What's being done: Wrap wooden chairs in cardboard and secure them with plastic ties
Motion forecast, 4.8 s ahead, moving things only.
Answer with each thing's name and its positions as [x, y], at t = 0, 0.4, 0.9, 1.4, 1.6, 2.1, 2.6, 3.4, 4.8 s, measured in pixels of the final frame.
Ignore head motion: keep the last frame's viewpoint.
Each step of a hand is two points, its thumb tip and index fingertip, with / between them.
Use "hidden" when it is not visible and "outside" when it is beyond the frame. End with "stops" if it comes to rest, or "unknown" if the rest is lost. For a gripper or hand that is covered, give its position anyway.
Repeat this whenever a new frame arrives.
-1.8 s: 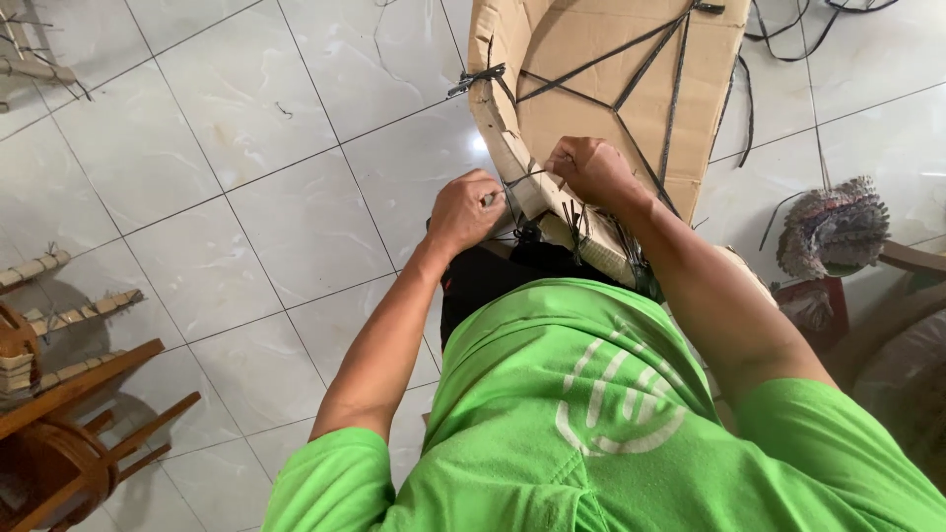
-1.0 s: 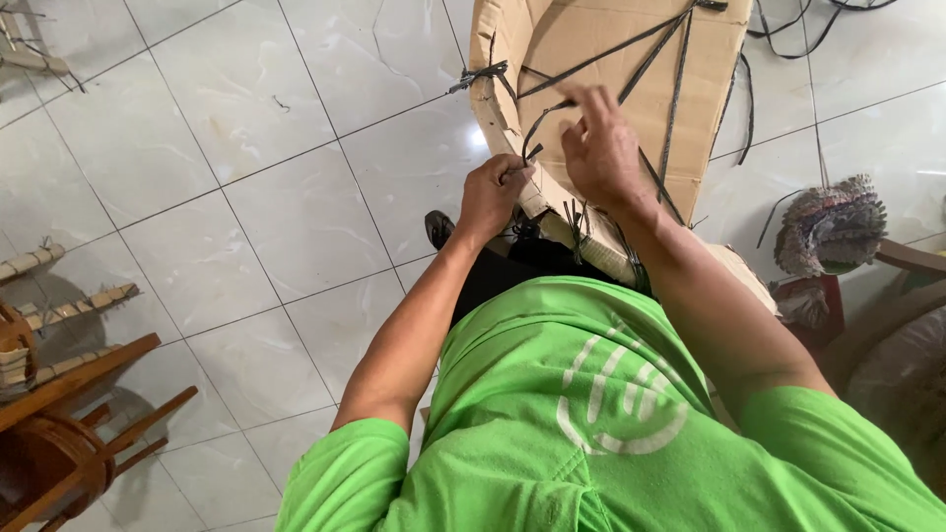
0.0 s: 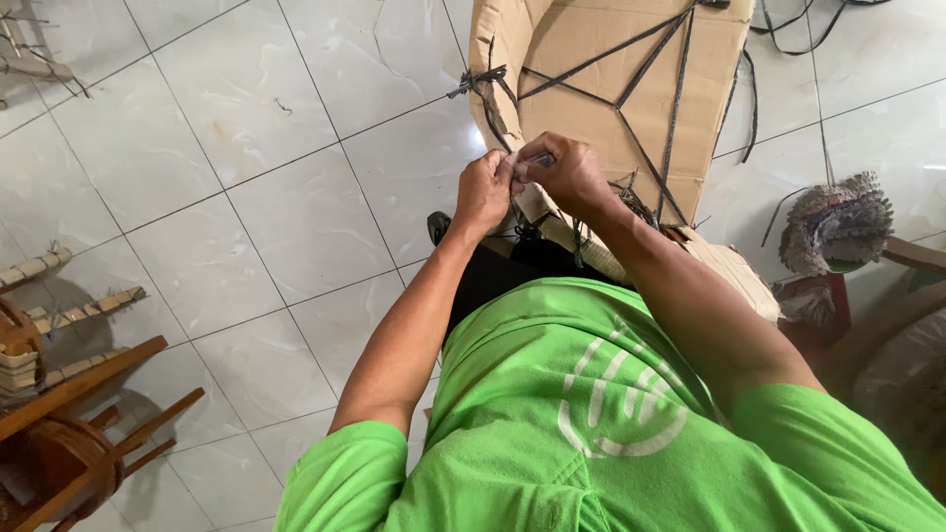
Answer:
black plastic tie: [513, 160] [519, 160] [517, 166] [520, 172] [520, 173] [521, 175] [521, 178] [525, 177] [530, 173]
left hand: [515, 154]/[521, 170] [521, 185]/[502, 140] [517, 181]/[509, 142] [521, 182]/[514, 173] [517, 178]/[511, 180] [519, 181]/[509, 188] [524, 189]/[513, 191] [507, 209]/[501, 215] [510, 245]/[505, 247]
right hand: [521, 171]/[523, 157] [531, 167]/[522, 164] [525, 172]/[529, 175] [529, 176]/[528, 180] [529, 175]/[527, 177] [527, 175]/[529, 175] [525, 174]/[527, 179] [537, 158]/[542, 161] [657, 262]/[656, 256]

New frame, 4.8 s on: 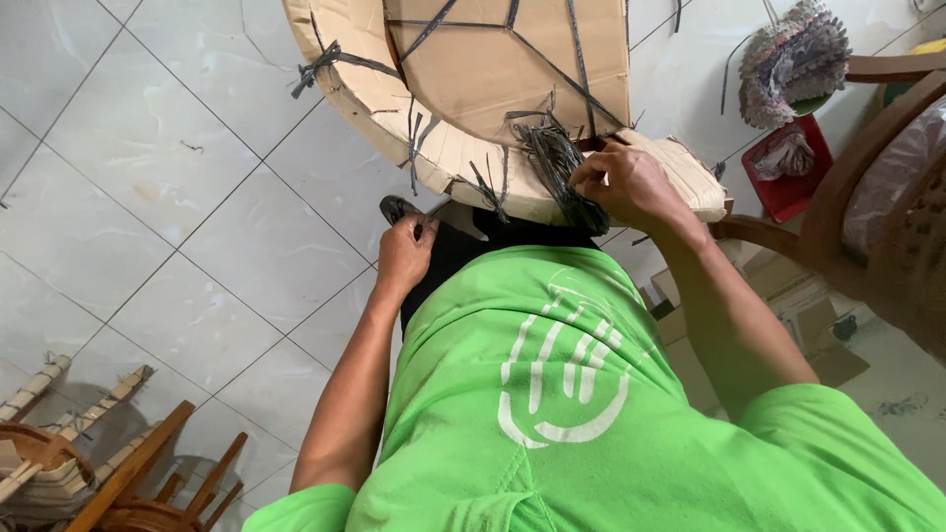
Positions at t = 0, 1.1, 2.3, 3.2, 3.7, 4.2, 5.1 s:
black plastic tie: hidden [624, 199] [483, 107] [419, 207] [345, 269] [318, 243] [445, 8]
left hand: [431, 224]/[430, 226] [579, 209]/[595, 154] [240, 103]/[270, 126] [177, 240]/[195, 263] [231, 269]/[232, 229] [274, 236]/[287, 224] [267, 184]/[278, 196]
right hand: [577, 191]/[576, 185] [637, 171]/[633, 169] [711, 89]/[699, 126] [774, 93]/[762, 75] [455, 190]/[445, 168] [364, 248]/[358, 237] [423, 16]/[423, 15]

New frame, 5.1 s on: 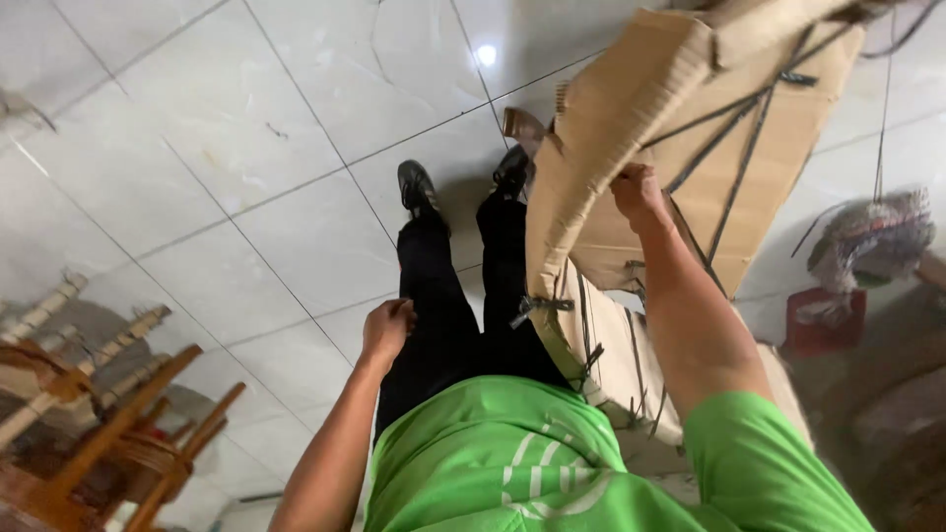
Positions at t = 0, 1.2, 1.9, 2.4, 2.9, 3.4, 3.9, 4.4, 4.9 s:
black plastic tie: [628, 177] [510, 165] [619, 280] [614, 244] [611, 266] [617, 277] [622, 293] [608, 261] [578, 243]
left hand: [414, 305]/[414, 306] [394, 140]/[401, 142] [549, 252]/[555, 259] [587, 254]/[592, 242] [623, 289]/[604, 294] [592, 270]/[621, 261] [588, 277]/[611, 273] [584, 260]/[586, 256] [570, 227]/[567, 233]
right hand: [603, 175]/[602, 171] [642, 216]/[631, 222] [625, 307]/[615, 308] [618, 285]/[625, 279] [623, 271]/[622, 255] [666, 279]/[675, 296] [720, 327]/[707, 325] [667, 284]/[704, 247] [582, 277]/[587, 264]

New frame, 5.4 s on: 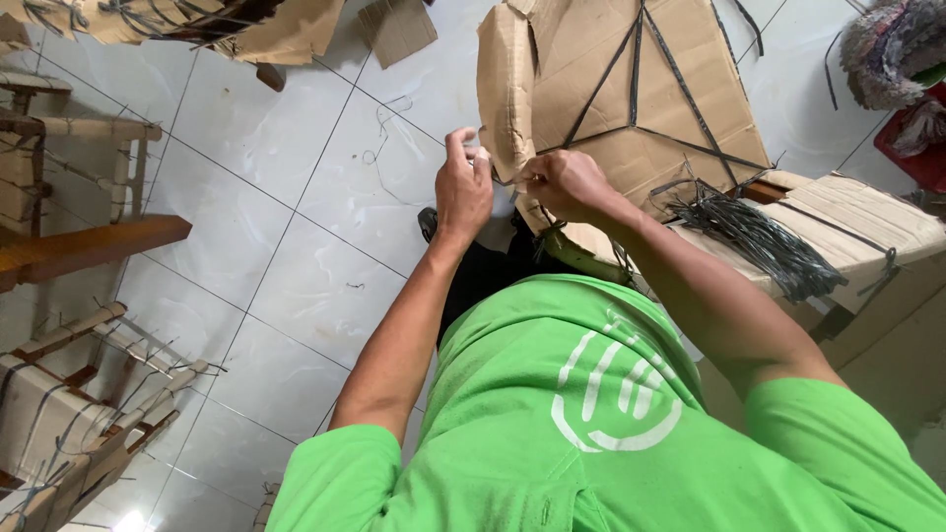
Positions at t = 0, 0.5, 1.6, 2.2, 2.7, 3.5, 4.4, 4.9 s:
black plastic tie: [507, 180] [519, 177] [525, 160] [526, 156] [518, 150] [526, 150] [528, 162] [528, 167]
left hand: [481, 156]/[478, 139] [519, 193]/[509, 186] [535, 173]/[536, 171] [532, 170]/[530, 169] [515, 164]/[499, 138] [520, 183]/[520, 154] [519, 182]/[510, 188] [481, 248]/[470, 248]
right hand: [523, 190]/[523, 189] [524, 179]/[520, 180] [540, 155]/[535, 158] [529, 158]/[533, 159] [533, 166]/[532, 161] [529, 176]/[532, 172] [528, 159]/[535, 162] [585, 182]/[585, 180]

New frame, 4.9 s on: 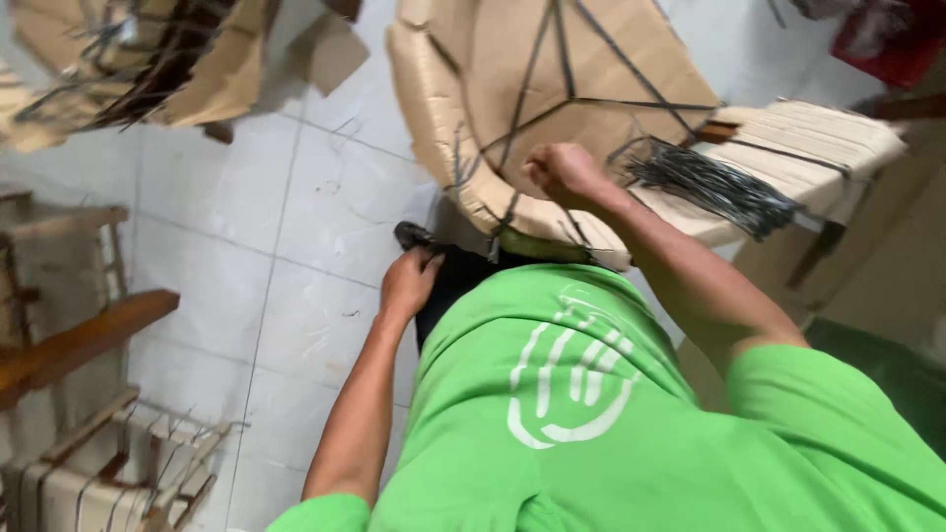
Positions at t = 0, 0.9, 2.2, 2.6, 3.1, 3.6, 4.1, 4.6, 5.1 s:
black plastic tie: hidden [780, 209] [414, 271] [364, 226] [396, 222] [400, 229] [375, 238] [364, 259] [404, 152]
left hand: [441, 261]/[432, 263] [425, 263]/[421, 266] [396, 232]/[428, 226] [240, 218]/[277, 222] [196, 234]/[226, 234] [151, 251]/[174, 250] [155, 273]/[173, 265] [354, 293]/[356, 249] [363, 108]/[395, 114]
right hand: [525, 172]/[525, 170] [786, 226]/[792, 202] [460, 308]/[445, 299] [535, 230]/[536, 237] [656, 185]/[652, 206] [709, 195]/[697, 190] [663, 207]/[661, 194] [366, 257]/[359, 246] [436, 181]/[421, 166]

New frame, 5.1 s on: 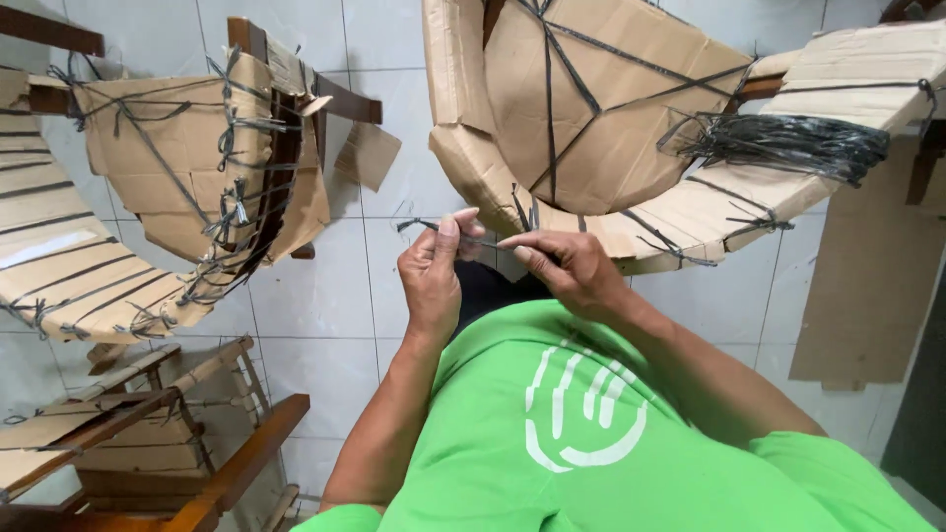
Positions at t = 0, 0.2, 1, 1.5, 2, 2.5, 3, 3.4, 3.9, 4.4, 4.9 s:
black plastic tie: [488, 242] [524, 212] [652, 28] [536, 102] [464, 149] [425, 111] [464, 86] [453, 113] [445, 91] [463, 85] [448, 93]
left hand: [447, 221]/[471, 214] [472, 222]/[483, 212] [347, 235]/[355, 240] [387, 258]/[393, 259] [445, 135]/[460, 149] [373, 113]/[385, 117] [393, 84]/[407, 90] [438, 87]/[444, 87] [452, 87]/[464, 92] [447, 89]/[454, 85] [445, 88]/[449, 90]
right hand: [522, 257]/[504, 248] [579, 213]/[567, 208] [661, 51]/[655, 44] [471, 112]/[471, 114] [467, 124]/[468, 127] [481, 114]/[480, 117] [513, 103]/[515, 119] [479, 105]/[487, 110] [454, 81]/[453, 71] [488, 64]/[492, 79] [459, 110]/[447, 64]

